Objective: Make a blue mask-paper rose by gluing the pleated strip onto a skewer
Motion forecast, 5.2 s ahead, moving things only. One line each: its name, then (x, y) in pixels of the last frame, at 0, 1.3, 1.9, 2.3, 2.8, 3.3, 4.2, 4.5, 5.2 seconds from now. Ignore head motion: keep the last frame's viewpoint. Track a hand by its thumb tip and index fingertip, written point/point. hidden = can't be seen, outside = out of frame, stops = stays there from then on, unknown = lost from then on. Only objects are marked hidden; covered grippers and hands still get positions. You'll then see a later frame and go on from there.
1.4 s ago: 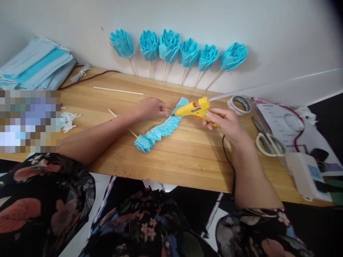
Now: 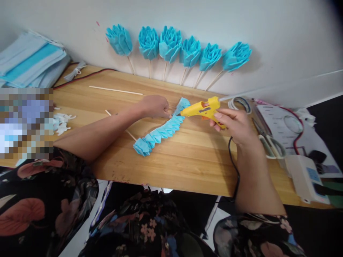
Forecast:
yellow hot glue gun: (204, 109) (211, 105) (201, 109) (208, 108) (211, 106) (212, 105) (203, 106) (211, 104) (204, 105)
left hand: (171, 117)/(162, 116) (173, 112)/(166, 115) (174, 113)/(166, 115) (174, 114)/(166, 115) (174, 113)/(166, 115) (174, 113)/(165, 115) (176, 108)/(166, 110) stops
right hand: (211, 113)/(209, 121) (219, 109)/(216, 117) (208, 113)/(207, 122) (215, 111)/(214, 121) (217, 110)/(215, 118) (219, 109)/(215, 117) (210, 111)/(209, 123) (217, 109)/(214, 117) (211, 110)/(210, 119)

